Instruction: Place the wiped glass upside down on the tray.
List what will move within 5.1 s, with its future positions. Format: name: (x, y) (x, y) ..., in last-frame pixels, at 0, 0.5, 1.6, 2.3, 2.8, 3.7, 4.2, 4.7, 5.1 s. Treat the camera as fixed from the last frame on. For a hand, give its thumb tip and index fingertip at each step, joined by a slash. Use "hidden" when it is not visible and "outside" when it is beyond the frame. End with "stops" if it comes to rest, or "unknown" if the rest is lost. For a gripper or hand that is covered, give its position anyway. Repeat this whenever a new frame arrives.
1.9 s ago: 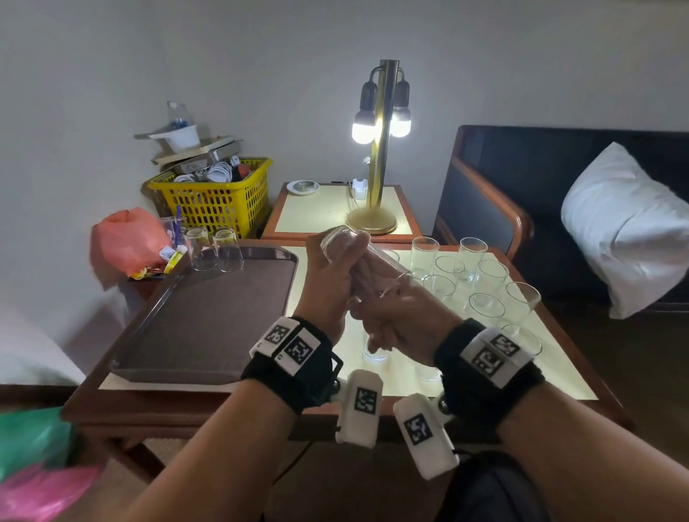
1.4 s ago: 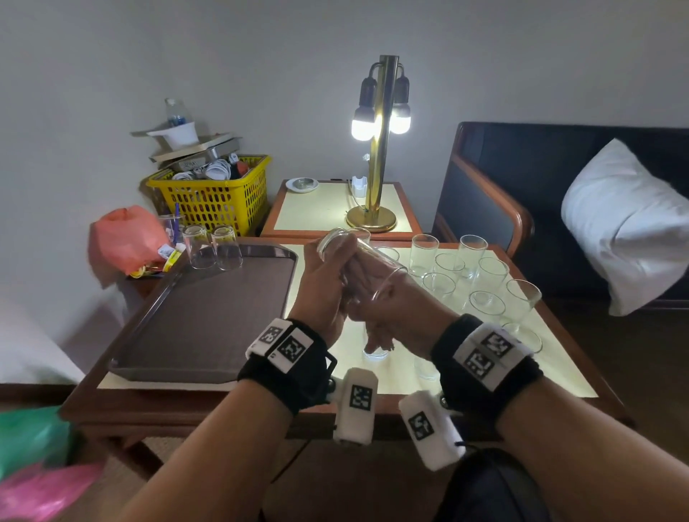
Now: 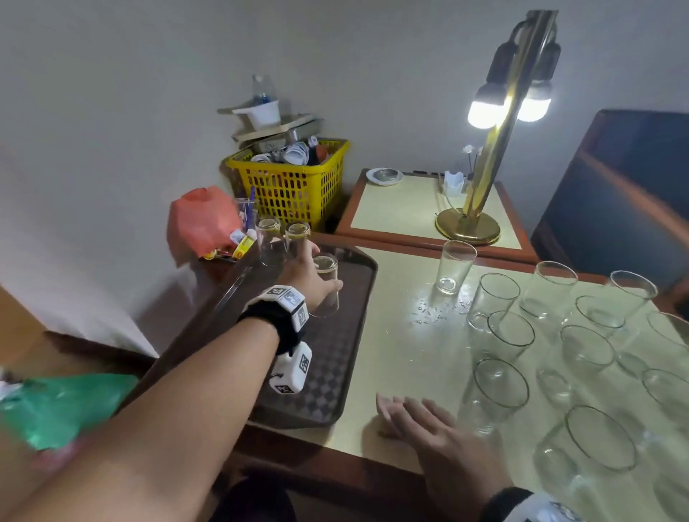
clear drinking glass: (324, 285) hidden hidden (329, 252) stops
clear drinking glass: (454, 268) (454, 268) (454, 268) hidden hidden (586, 384) (546, 369) (574, 364) (612, 397)
small pink cloth: (385, 413) hidden hidden hidden hidden (663, 348) (630, 436) outside outside

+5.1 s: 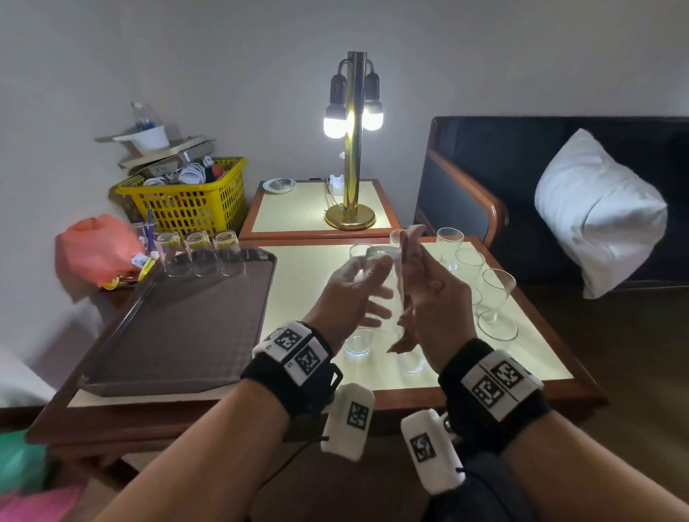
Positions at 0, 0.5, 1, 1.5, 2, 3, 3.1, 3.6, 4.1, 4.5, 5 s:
clear drinking glass: (382, 283) (383, 280) (370, 281) (363, 274) (356, 271) (351, 263) (360, 270) (345, 263) (344, 261) (365, 276) (363, 272)
small pink cloth: (407, 291) (409, 288) (395, 289) (386, 290) (380, 287) (374, 284) (383, 283) (366, 277) (366, 279) (387, 284) (385, 282)
left hand: (379, 247)/(385, 264) (380, 246)/(384, 262) (362, 246)/(378, 270) (352, 239)/(375, 258) (345, 236)/(371, 254) (357, 226)/(367, 244) (354, 235)/(375, 254) (333, 228)/(363, 249) (343, 226)/(362, 244) (362, 244)/(369, 264) (356, 243)/(369, 263)
right hand: (402, 261)/(395, 240) (399, 256)/(400, 230) (387, 267)/(387, 240) (381, 265)/(382, 236) (375, 270)/(374, 241) (376, 260)/(375, 231) (380, 257)/(378, 232) (364, 264)/(361, 239) (369, 262)/(366, 235) (383, 252)/(375, 233) (383, 251)/(379, 234)

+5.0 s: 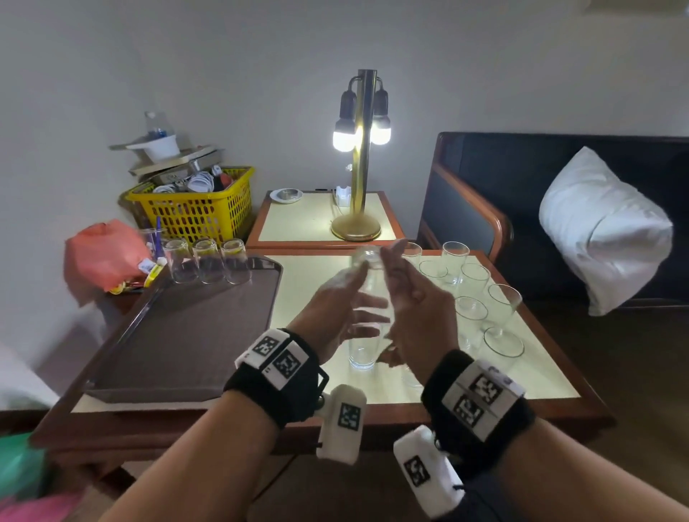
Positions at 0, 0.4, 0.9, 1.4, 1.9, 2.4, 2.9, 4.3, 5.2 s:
clear drinking glass: (371, 285) (360, 278) (371, 287) (374, 290) (365, 284) (356, 281) (351, 279) (356, 286) (368, 291)
small pink cloth: (394, 296) (381, 295) (393, 298) (396, 299) (386, 297) (378, 298) (370, 295) (379, 302) (389, 294)
left hand: (366, 257)/(377, 276) (364, 247)/(367, 264) (374, 261)/(369, 273) (370, 260)/(372, 278) (357, 255)/(370, 273) (346, 248)/(366, 263) (341, 245)/(364, 263) (348, 252)/(365, 271) (358, 261)/(368, 273)
right hand: (393, 265)/(389, 248) (384, 270)/(383, 246) (391, 267)/(388, 245) (392, 266)/(388, 246) (385, 267)/(381, 248) (375, 272)/(373, 250) (372, 274)/(369, 251) (378, 282)/(375, 259) (386, 260)/(381, 246)

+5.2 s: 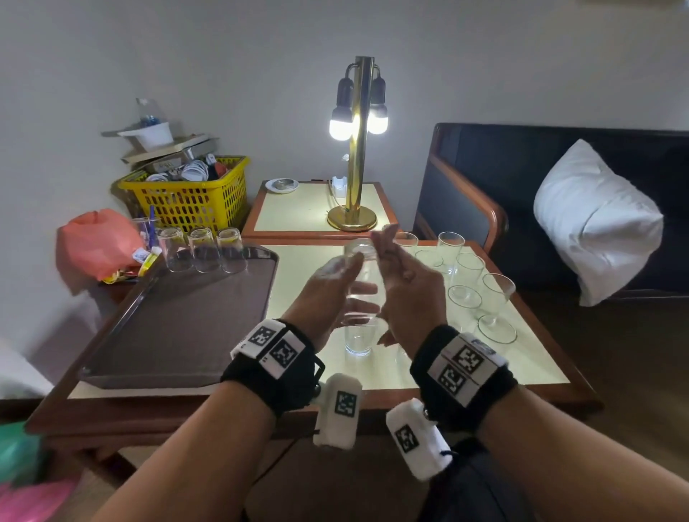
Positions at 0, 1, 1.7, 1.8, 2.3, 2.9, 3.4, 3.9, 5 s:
clear drinking glass: (365, 278) (341, 266) (367, 271) (347, 265) (365, 296) (361, 307) (365, 304) (367, 296) (366, 290)
small pink cloth: (385, 280) (364, 281) (389, 278) (372, 281) (365, 262) (358, 274) (366, 275) (366, 268) (367, 264)
left hand: (355, 247)/(365, 260) (337, 232)/(353, 247) (360, 244)/(359, 254) (348, 233)/(349, 246) (390, 312)/(356, 273) (382, 313)/(349, 279) (390, 312)/(354, 275) (393, 304)/(361, 268) (392, 299)/(361, 265)
right hand: (383, 246)/(378, 233) (363, 256)/(359, 239) (387, 241)/(379, 232) (372, 254)/(363, 239) (377, 268)/(364, 257) (364, 280)/(353, 268) (374, 281)/(362, 267) (380, 270)/(367, 257) (379, 269)/(371, 257)

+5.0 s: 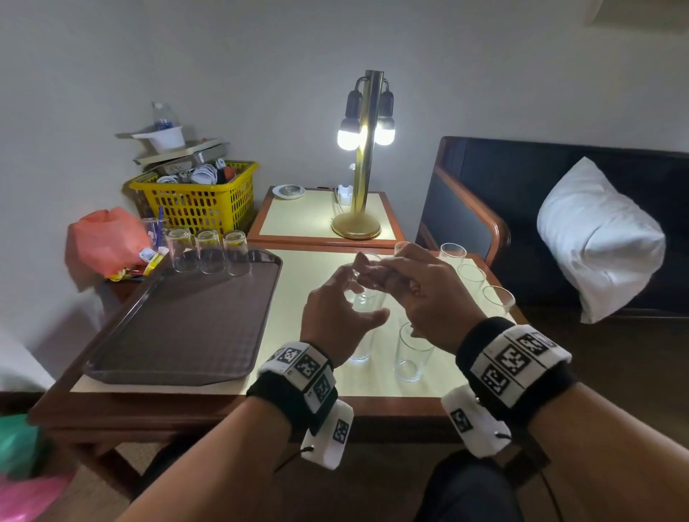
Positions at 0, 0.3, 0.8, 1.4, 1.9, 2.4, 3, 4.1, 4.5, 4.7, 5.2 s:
clear drinking glass: (367, 296) (366, 301) (334, 270) (335, 275) (366, 281) (366, 277) (359, 289) (360, 278) (361, 272) (367, 265) (363, 254)
small pink cloth: (368, 270) (368, 276) (403, 261) (346, 289) (378, 293) (377, 287) (360, 302) (371, 293) (370, 288) (378, 281) (369, 270)
left hand: (391, 306)/(362, 271) (390, 313)/(362, 275) (335, 243)/(319, 247) (333, 241)/(319, 258) (365, 260)/(347, 252) (370, 256)/(347, 248) (367, 262)/(333, 259) (369, 256)/(340, 248) (371, 249)/(340, 241) (380, 242)/(342, 232) (369, 231)/(338, 220)
right hand: (380, 275)/(372, 264) (379, 281)/(373, 271) (410, 244)/(403, 244) (357, 323)/(348, 275) (362, 325)/(345, 288) (362, 328)/(351, 308) (369, 334)/(333, 291) (354, 333)/(337, 295) (361, 326)/(337, 299) (362, 324)/(341, 287) (366, 308)/(334, 259)

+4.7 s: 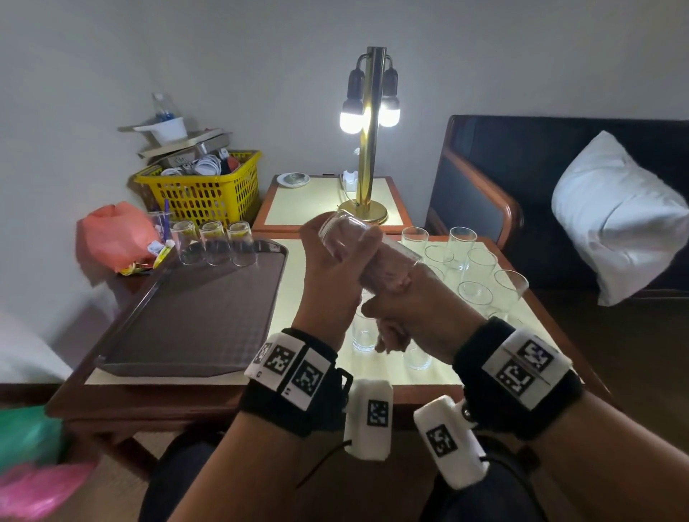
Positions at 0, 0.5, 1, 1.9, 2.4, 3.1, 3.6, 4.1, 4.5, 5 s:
clear drinking glass: (370, 252) (366, 241) (361, 239) (359, 237) (360, 234) (360, 244) (368, 247) (372, 240) stops
small pink cloth: (382, 268) (372, 257) (369, 256) (365, 250) (367, 252) (375, 260) (382, 264) (381, 255) (388, 255) (378, 253)
left hand: (382, 227)/(343, 218) (371, 216)/(339, 206) (363, 207)/(329, 198) (357, 200)/(328, 188) (356, 198)/(327, 194) (358, 214)/(334, 211) (375, 214)/(347, 212) (377, 212)/(348, 208) (382, 215)/(352, 208) (366, 214)/(349, 216)
right hand: (367, 314)/(344, 275) (371, 297)/(335, 247) (375, 293)/(328, 244) (366, 290)/(324, 236) (375, 288)/(326, 229) (357, 304)/(342, 278) (352, 309)/(345, 288) (370, 299)/(345, 254) (363, 302)/(347, 264) (372, 296)/(344, 242)

